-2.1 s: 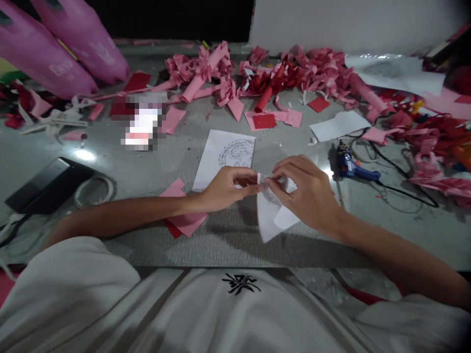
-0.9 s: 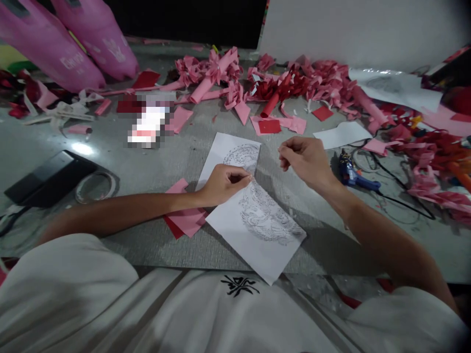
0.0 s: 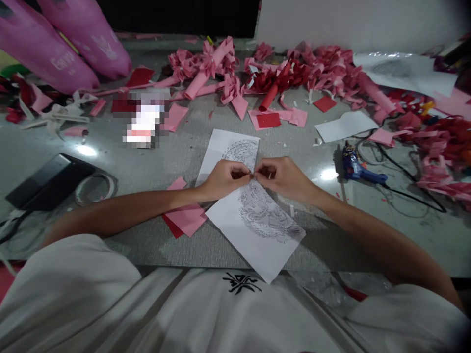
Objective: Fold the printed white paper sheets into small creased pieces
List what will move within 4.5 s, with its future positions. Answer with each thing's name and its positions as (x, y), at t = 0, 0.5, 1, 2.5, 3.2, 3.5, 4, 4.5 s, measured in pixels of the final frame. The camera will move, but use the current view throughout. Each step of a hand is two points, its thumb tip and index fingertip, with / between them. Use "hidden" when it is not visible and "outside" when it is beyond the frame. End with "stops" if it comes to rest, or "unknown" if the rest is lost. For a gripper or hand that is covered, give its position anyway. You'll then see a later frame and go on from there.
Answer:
white printed paper sheet: (257, 225) (258, 217) (256, 219) (257, 219) (260, 204) (252, 197) (261, 210) (257, 213)
left hand: (254, 177)/(250, 182) (252, 171)/(248, 177) (256, 173)/(245, 180) (252, 174)/(249, 178) (245, 163)/(244, 165) (241, 159)/(240, 157) (250, 169)/(246, 168) (250, 167)/(246, 171)
right hand: (257, 176)/(256, 180) (259, 165)/(260, 168) (250, 170)/(248, 175) (252, 172)/(251, 176) (292, 144)/(296, 152) (305, 156)/(310, 163) (286, 159)/(279, 161) (254, 167)/(250, 172)

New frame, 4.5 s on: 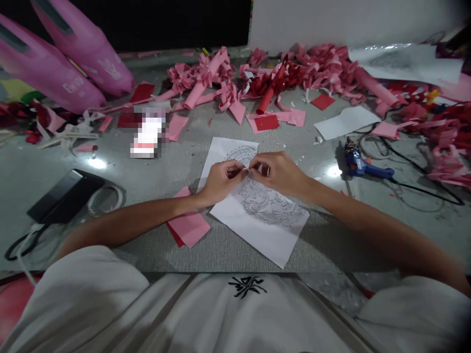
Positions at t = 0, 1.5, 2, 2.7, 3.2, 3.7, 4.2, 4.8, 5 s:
white printed paper sheet: (260, 216) (262, 218) (262, 225) (261, 188) (271, 180) (275, 176) (265, 180) (264, 191) (272, 197)
left hand: (250, 171)/(247, 174) (251, 174)/(250, 177) (252, 178)/(248, 183) (234, 155)/(234, 157) (251, 189)/(256, 183) (248, 181)/(251, 157) (250, 196)/(267, 211) (246, 208)/(267, 203) (246, 214)/(267, 209)
right hand: (254, 171)/(251, 176) (250, 171)/(248, 174) (264, 159)/(260, 162) (287, 172)/(285, 161) (299, 186)/(290, 186) (304, 175)/(295, 171) (295, 195)/(278, 200) (299, 192)/(277, 183) (310, 195)/(291, 187)

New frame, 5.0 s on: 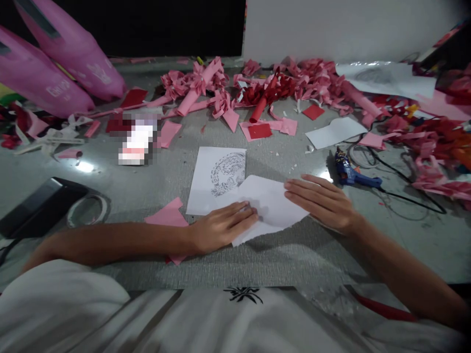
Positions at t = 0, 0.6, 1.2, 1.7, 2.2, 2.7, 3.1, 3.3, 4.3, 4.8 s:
white printed paper sheet: (265, 207) (261, 195) (266, 186) (263, 185) (262, 183) (272, 186) (263, 169) (264, 187) (266, 189) (260, 181)
left hand: (238, 225)/(259, 220) (236, 216)/(248, 210) (243, 196)/(245, 200) (231, 182)/(238, 178) (231, 178)/(239, 176) (253, 199)/(250, 180) unknown
right hand: (302, 204)/(283, 197) (294, 209)/(276, 205) (297, 181)/(308, 192) (292, 178)/(298, 183) (293, 175)/(292, 167) (312, 171)/(310, 170) (295, 172)/(296, 156) (288, 179)/(302, 154) (291, 178)/(294, 177) (275, 192)/(280, 181)

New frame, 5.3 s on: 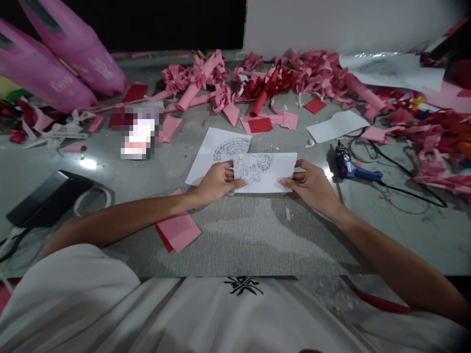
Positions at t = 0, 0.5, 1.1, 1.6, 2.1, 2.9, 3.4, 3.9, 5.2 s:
white printed paper sheet: (264, 173) (266, 171) (260, 174) (257, 174) (258, 174) (257, 185) (257, 186) (253, 185) (252, 186)
white printed paper sheet: (219, 154) (219, 154) (219, 154) (219, 154) (219, 154) (219, 154) (219, 154) (219, 154) (342, 157)
left hand: (251, 185)/(246, 171) (248, 187)/(241, 169) (237, 186)/(257, 172) (253, 180)/(259, 166) (251, 182)/(256, 163) (247, 200)/(249, 175) (247, 199)/(247, 176) (245, 198)/(244, 175) (244, 196)/(244, 177)
right hand: (278, 181)/(284, 171) (280, 180)/(284, 171) (280, 180)/(288, 160) (263, 179)/(252, 161) (269, 177)/(270, 155) (269, 186)/(265, 165) (283, 186)/(278, 173) (296, 174)/(288, 176) (322, 175)/(322, 166)

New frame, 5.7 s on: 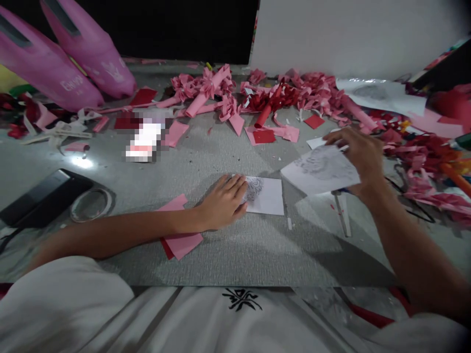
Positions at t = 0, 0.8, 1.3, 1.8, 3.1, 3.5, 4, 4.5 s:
white printed paper sheet: (254, 194) (253, 195) (253, 194) (254, 195) (253, 193) (259, 193) (274, 192) (256, 191)
white printed paper sheet: (324, 170) (238, 114) (238, 112) (248, 123) stops
left hand: (247, 204)/(248, 185) (247, 204)/(247, 185) (247, 204)/(248, 184) (246, 204)/(246, 185) (244, 206)/(241, 180) (250, 212)/(251, 186) (239, 191)/(246, 186) (230, 171)/(240, 166)
right hand: (324, 151)/(314, 147) (246, 129)/(236, 112) (243, 132)/(248, 112) (260, 147)/(253, 120) (265, 203)/(263, 180) (272, 199)/(269, 180) (293, 191)/(292, 164) (277, 207)/(265, 191)

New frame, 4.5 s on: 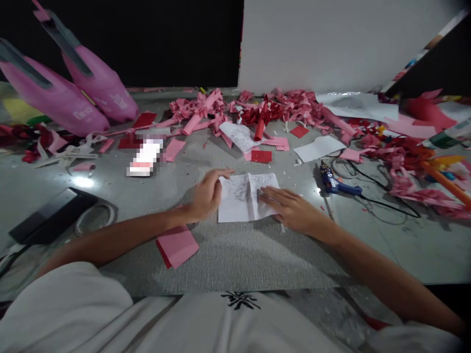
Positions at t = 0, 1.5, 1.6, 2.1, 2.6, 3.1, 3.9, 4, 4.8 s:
white printed paper sheet: (249, 197) (251, 210) (251, 208) (250, 204) (250, 204) (246, 199) (248, 200) (248, 198) (243, 196)
left hand: (222, 179)/(232, 175) (243, 214)/(250, 197) (242, 214)/(250, 197) (249, 220)/(251, 191) (247, 220)/(249, 189) (242, 217)/(246, 191) (242, 216)/(245, 190) (241, 214)/(245, 190) (239, 211)/(243, 186)
right hand: (270, 211)/(258, 197) (256, 221)/(251, 188) (256, 220)/(252, 188) (254, 222)/(251, 186) (254, 222)/(252, 187) (251, 215)/(248, 183) (250, 215)/(251, 182) (251, 214)/(251, 182) (255, 214)/(254, 184)

